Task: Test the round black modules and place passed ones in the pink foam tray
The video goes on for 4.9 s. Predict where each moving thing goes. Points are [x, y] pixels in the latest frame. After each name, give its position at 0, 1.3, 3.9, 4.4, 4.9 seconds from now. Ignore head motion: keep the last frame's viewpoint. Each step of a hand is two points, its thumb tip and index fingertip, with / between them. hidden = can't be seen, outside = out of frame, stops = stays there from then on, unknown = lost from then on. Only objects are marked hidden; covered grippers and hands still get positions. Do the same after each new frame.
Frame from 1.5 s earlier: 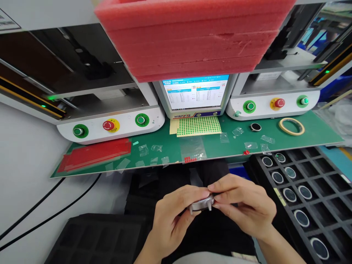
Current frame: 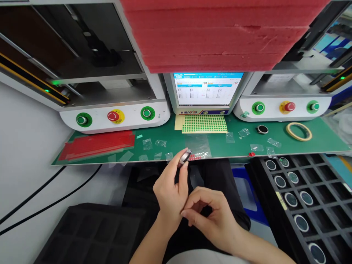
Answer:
round black watch module with silver rim: [184, 158] [198, 170] outside stops
round black watch module with silver rim: [262, 130] [262, 130] [261, 129] [263, 132] [233, 134]
left hand: [184, 165]/[187, 150] [197, 164]/[205, 166] unknown
right hand: [179, 214]/[184, 215] [237, 140]/[240, 134] [262, 126]/[266, 122] [275, 126]/[259, 129] [254, 130]/[239, 116]

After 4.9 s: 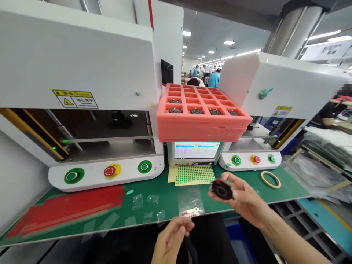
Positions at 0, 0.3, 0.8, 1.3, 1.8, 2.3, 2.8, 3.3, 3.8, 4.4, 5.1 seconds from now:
round black watch module with silver rim: [222, 190] [190, 231] [205, 247] [220, 262] [221, 261] [217, 262] [215, 261] [192, 233] [192, 214] [199, 224] [216, 130]
small red sticker: [218, 181] [189, 222] hidden hidden hidden hidden hidden outside outside outside hidden
left hand: [186, 224]/[192, 225] [190, 224]/[198, 229] [209, 251]/[211, 243] outside/[224, 253] outside/[226, 253] outside/[221, 252] outside/[219, 252] [194, 234]/[196, 227] [194, 217]/[195, 209] [201, 225]/[200, 217] unknown
right hand: [233, 194]/[224, 182] [196, 249]/[194, 215] [216, 252]/[213, 244] outside/[228, 259] outside/[230, 255] outside/[227, 260] [225, 262]/[224, 259] outside outside [202, 261]/[207, 260] [218, 133]/[217, 123]

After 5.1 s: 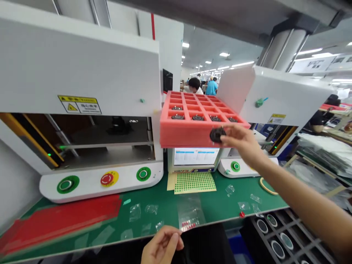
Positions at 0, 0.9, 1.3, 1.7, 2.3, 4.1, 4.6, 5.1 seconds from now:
round black watch module with silver rim: [217, 135] [191, 108] [197, 111] hidden hidden hidden hidden hidden
small red sticker: hidden hidden hidden outside hidden hidden [201, 248] hidden
right hand: [219, 138]/[218, 129] [196, 106]/[195, 104] [199, 106]/[195, 107] outside outside outside outside/[201, 251] outside

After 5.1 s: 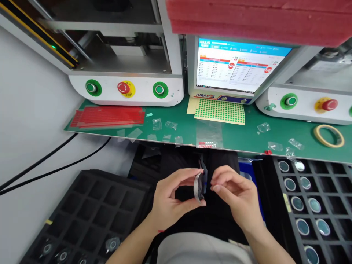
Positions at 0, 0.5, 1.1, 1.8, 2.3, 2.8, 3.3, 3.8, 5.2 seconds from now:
round black watch module with silver rim: [199, 186] [207, 190] [209, 190] [200, 173] [201, 186] [210, 191] [218, 192] [218, 190] [210, 211]
small red sticker: [161, 231] hidden hidden [155, 211] [171, 237] [183, 250] hidden hidden [163, 230]
small red sticker: hidden hidden hidden [195, 165] [200, 183] hidden hidden hidden hidden
left hand: [206, 206]/[200, 171] [208, 201]/[208, 179] [205, 196]/[212, 178] [197, 177]/[208, 159] [202, 183]/[210, 188] [209, 198]/[219, 187] [220, 201]/[223, 184] [216, 200]/[225, 186] [203, 186]/[218, 206]
right hand: [211, 186]/[215, 184] [210, 198]/[213, 203] [210, 196]/[213, 201] [232, 175]/[231, 169] [221, 183]/[224, 177] [211, 195]/[203, 174] [219, 193]/[213, 180] [219, 194]/[217, 181] [207, 241]/[224, 193]

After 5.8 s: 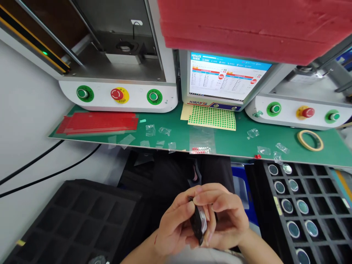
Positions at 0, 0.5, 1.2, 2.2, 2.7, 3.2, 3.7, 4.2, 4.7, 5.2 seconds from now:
round black watch module with silver rim: [199, 221] [202, 199] [227, 140] stops
round black watch module with silver rim: hidden hidden hidden hidden hidden outside [16, 248] [189, 193] [195, 197] [201, 198]
small red sticker: [156, 239] [168, 216] [178, 197] hidden hidden hidden hidden [203, 169] [201, 170] [207, 206]
left hand: [193, 204]/[211, 209] [200, 182]/[209, 199] [190, 149]/[196, 164] [175, 156]/[181, 172] [70, 218]/[68, 228] outside [34, 243]/[31, 243] [190, 198]/[192, 182] [198, 214]/[196, 180] [202, 214]/[202, 185]
right hand: [196, 249]/[212, 210] [197, 232]/[215, 191] [220, 143]/[221, 140] [184, 194]/[183, 199] [212, 186]/[214, 187] unknown

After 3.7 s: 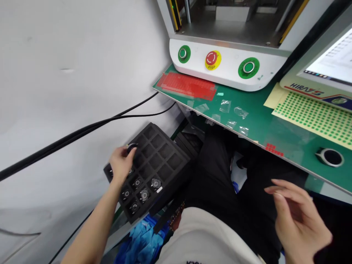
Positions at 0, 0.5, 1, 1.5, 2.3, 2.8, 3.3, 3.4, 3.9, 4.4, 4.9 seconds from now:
round black watch module with silver rim: [131, 147] [276, 191] [288, 201] [299, 209] [310, 213] [315, 215] [287, 188] [283, 190] [291, 200] [310, 212] [314, 221]
small red sticker: hidden [305, 177] [301, 176] [313, 224] [314, 223] [298, 199] [285, 181] [287, 184] [296, 199] [305, 208] [315, 218]
left hand: [137, 150]/[136, 149] [272, 196]/[290, 184] [291, 222]/[305, 187] [285, 221]/[320, 199] [296, 224]/[330, 206] [293, 221]/[337, 205] [283, 178]/[296, 191] [288, 184]/[290, 197] [298, 202]/[309, 211] [307, 220]/[329, 213] [316, 217]/[329, 224]

